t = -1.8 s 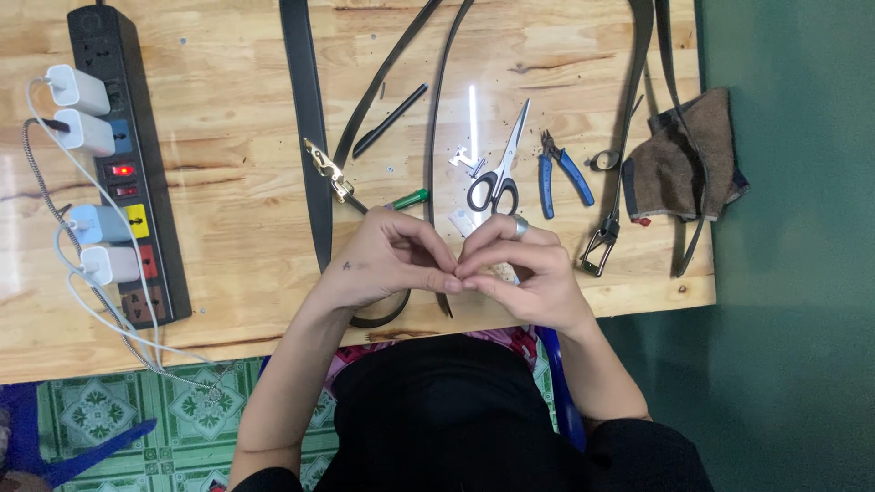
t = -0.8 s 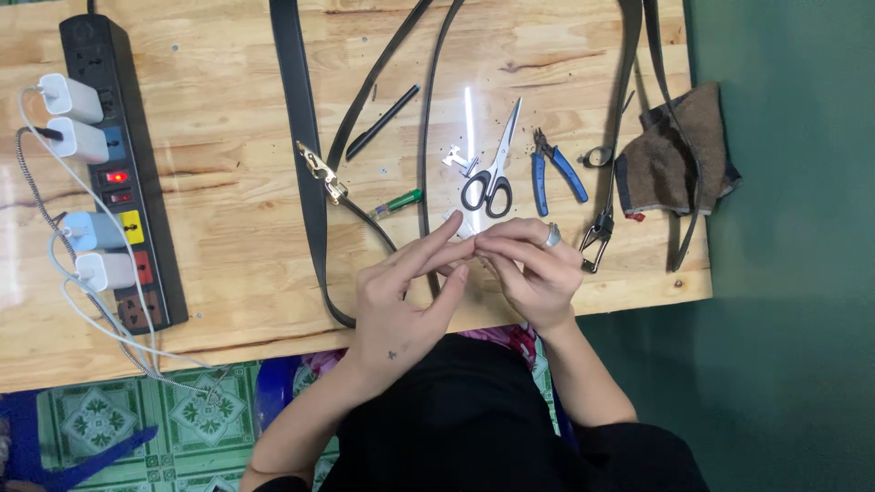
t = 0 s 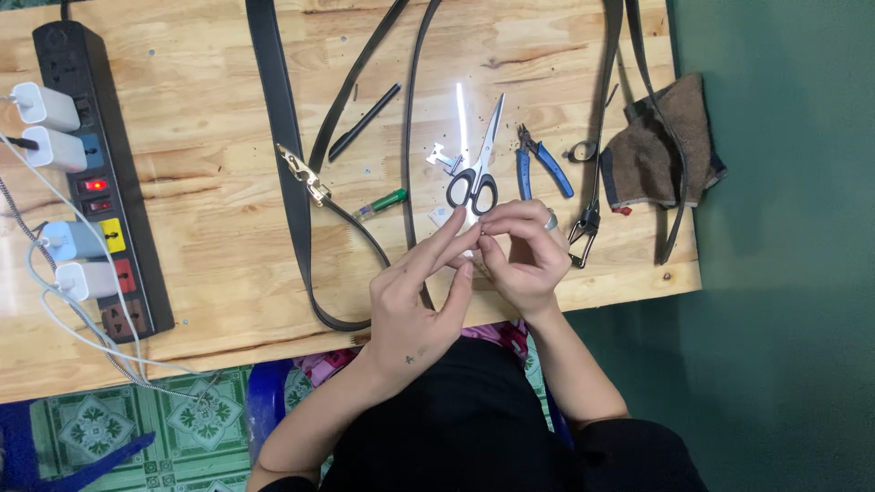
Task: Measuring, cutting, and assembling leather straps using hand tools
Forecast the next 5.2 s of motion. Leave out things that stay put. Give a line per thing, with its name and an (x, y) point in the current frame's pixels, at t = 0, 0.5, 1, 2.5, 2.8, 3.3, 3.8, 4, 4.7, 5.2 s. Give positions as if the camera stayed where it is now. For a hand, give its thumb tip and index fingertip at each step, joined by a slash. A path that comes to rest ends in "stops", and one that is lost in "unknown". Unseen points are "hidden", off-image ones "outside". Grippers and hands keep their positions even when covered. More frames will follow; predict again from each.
left hand: (465, 261)/(464, 208) (468, 261)/(469, 210) (469, 265)/(472, 207) (422, 176)/(424, 181) (408, 182)/(422, 166) (427, 242)/(429, 220) (415, 249)/(427, 233) (420, 249)/(429, 236) (425, 242)/(430, 227) (425, 245)/(426, 231)
right hand: (475, 231)/(484, 229) (480, 230)/(490, 228) (493, 234)/(503, 231) (540, 218)/(537, 210) (528, 205)/(527, 199) (445, 141)/(435, 132) (424, 128)/(418, 123) (424, 132)/(423, 124) (423, 134)/(416, 125) (401, 148)/(403, 140)

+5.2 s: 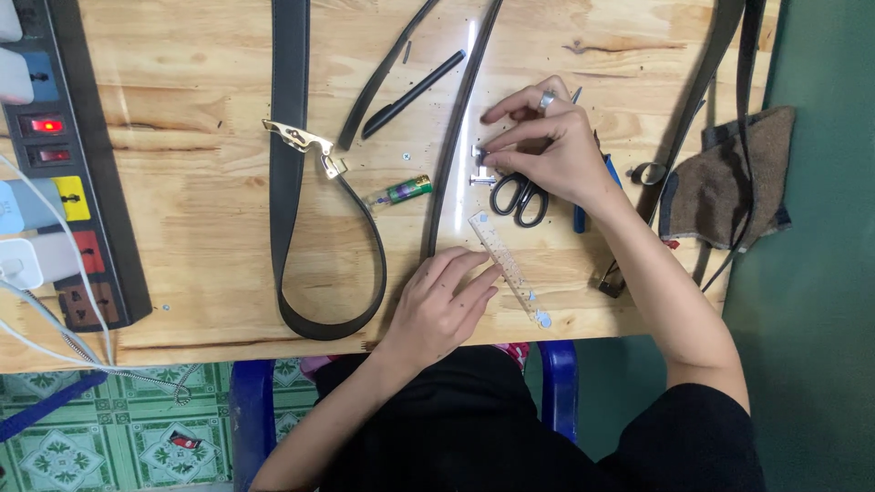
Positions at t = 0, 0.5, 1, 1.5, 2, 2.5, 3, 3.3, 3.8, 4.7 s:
tiny metal pin: hidden hidden hidden hidden hidden (553, 138) (546, 168) (542, 190) (532, 235) (543, 231)
left hand: (492, 284)/(496, 269) (491, 285)/(497, 269) (494, 287)/(499, 268) (495, 286)/(498, 270) (492, 272)/(500, 264) (475, 275)/(492, 259) (489, 277)/(506, 264) (493, 274)/(504, 261) (523, 242)/(527, 229) (539, 242)/(534, 211)
right hand: (478, 157)/(483, 149) (477, 155)/(481, 144) (478, 155)/(483, 144) (486, 155)/(485, 141) (549, 146)/(541, 137) (559, 140)/(550, 134) (560, 148)/(560, 148) (546, 154)/(553, 149) (531, 239)/(542, 231) (586, 221)/(630, 206)

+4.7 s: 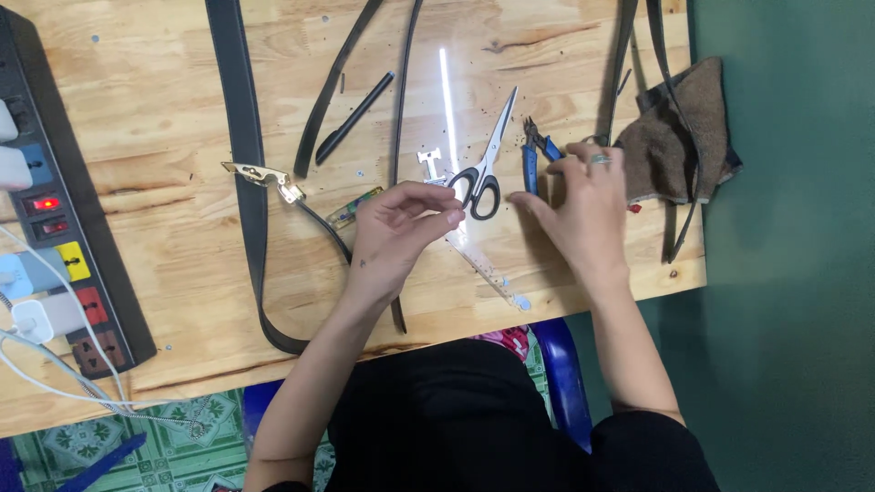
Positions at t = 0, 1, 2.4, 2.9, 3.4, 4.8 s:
blue-handled flush cutters: (539, 149) (505, 234) (504, 224) stops
tiny metal pin: (463, 208) (464, 229) (465, 215) stops
left hand: (461, 218)/(452, 191) (454, 231)/(453, 217) (458, 220)/(454, 205) (452, 216)/(455, 202) (452, 217)/(457, 203) (456, 225)/(450, 206)
right hand: (519, 197)/(554, 174) (488, 254)/(492, 221) (489, 237)/(491, 212) stops

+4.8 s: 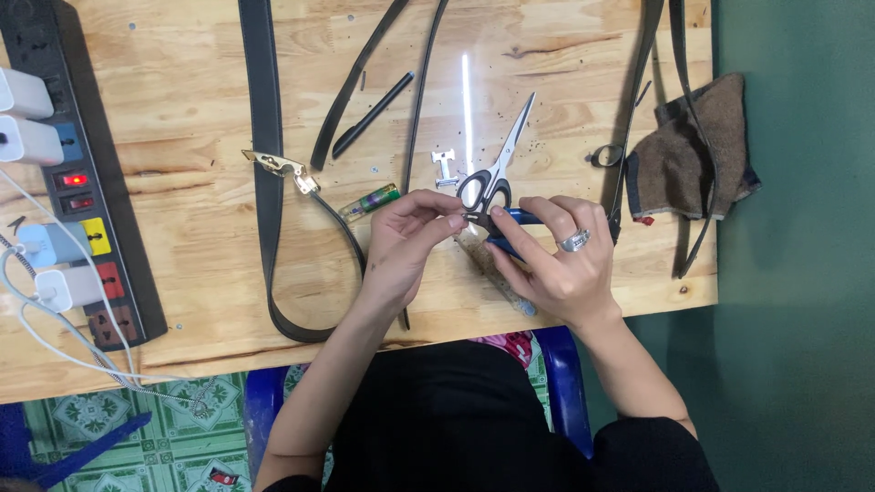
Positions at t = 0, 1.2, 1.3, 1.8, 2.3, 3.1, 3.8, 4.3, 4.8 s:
black-handled scissors: (499, 165) (499, 165) (499, 165) (504, 166) (556, 231) (678, 257) (596, 233) (587, 232) (519, 244)
blue-handled flush cutters: (507, 225) (543, 185) (545, 172) (556, 180) stops
left hand: (463, 221)/(458, 202) (416, 206)/(414, 195) (409, 206)/(409, 194) (444, 186)/(450, 174) (484, 157)/(495, 157) (477, 138)/(493, 159) (481, 150)/(484, 146) (515, 149)/(516, 149) (462, 190)/(469, 188)
right hand: (494, 235)/(493, 212) (539, 190)/(557, 172) (541, 181)/(562, 163) (482, 200)/(505, 193) (569, 266)/(588, 238) (686, 307)/(676, 262) (556, 258)/(571, 261) (553, 253)/(570, 234) (500, 257)/(535, 198)

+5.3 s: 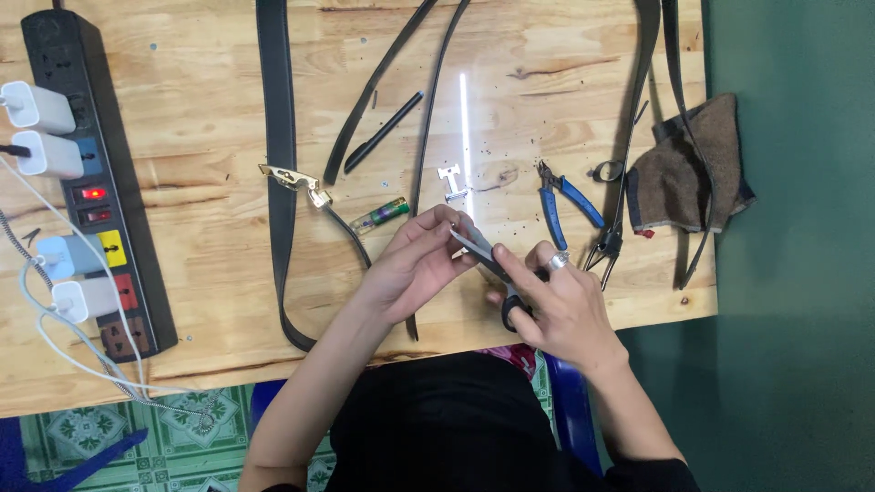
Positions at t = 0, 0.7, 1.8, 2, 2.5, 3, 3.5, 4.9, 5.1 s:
black-handled scissors: (500, 269) (506, 260) (520, 252) (542, 238) (561, 257) (571, 269) (579, 289) (570, 296) (570, 302)
left hand: (451, 225)/(455, 224) (441, 229)/(446, 228) (432, 221)/(456, 213) (432, 223)/(452, 205) (450, 354)/(476, 327) (393, 402)/(413, 384) (397, 415)/(422, 393) (439, 415)/(435, 366) (440, 425)/(429, 372)
right hand: (511, 295)/(495, 253) (537, 285)/(503, 258) (547, 286)/(515, 250) (558, 276)/(539, 230) (564, 284)/(562, 244) (553, 281)/(572, 245) (567, 304)/(577, 267) (564, 320)/(570, 277) (564, 323)/(569, 280)

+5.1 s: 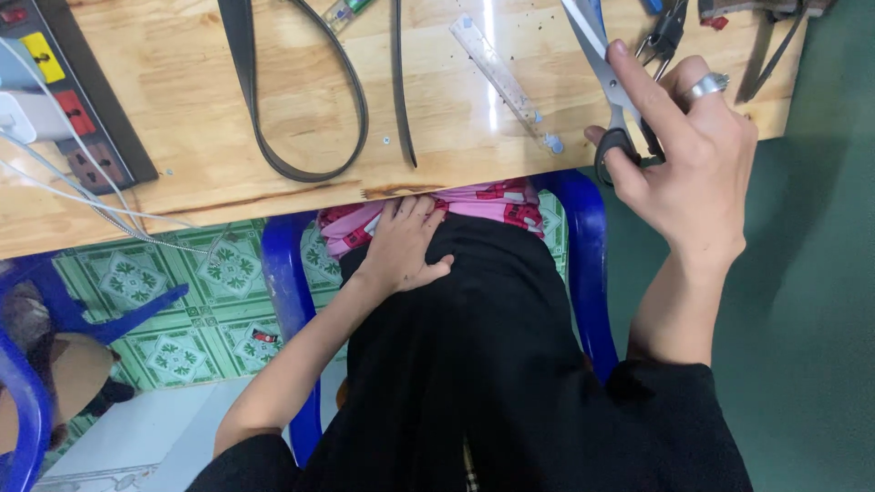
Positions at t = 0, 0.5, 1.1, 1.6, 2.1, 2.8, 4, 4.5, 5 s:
black-handled scissors: (617, 87) (634, 174) (662, 175) (665, 170) (624, 43) outside outside outside outside
left hand: (453, 261)/(441, 210) (456, 282)/(457, 235) (475, 227)/(474, 225) (484, 232)/(476, 229) (499, 223)/(498, 206) outside outside outside outside
right hand: (605, 119)/(622, 48) (616, 193)/(639, 147) (639, 199)/(677, 148) (649, 192)/(678, 140) (599, 90)/(629, 11) outside outside outside outside

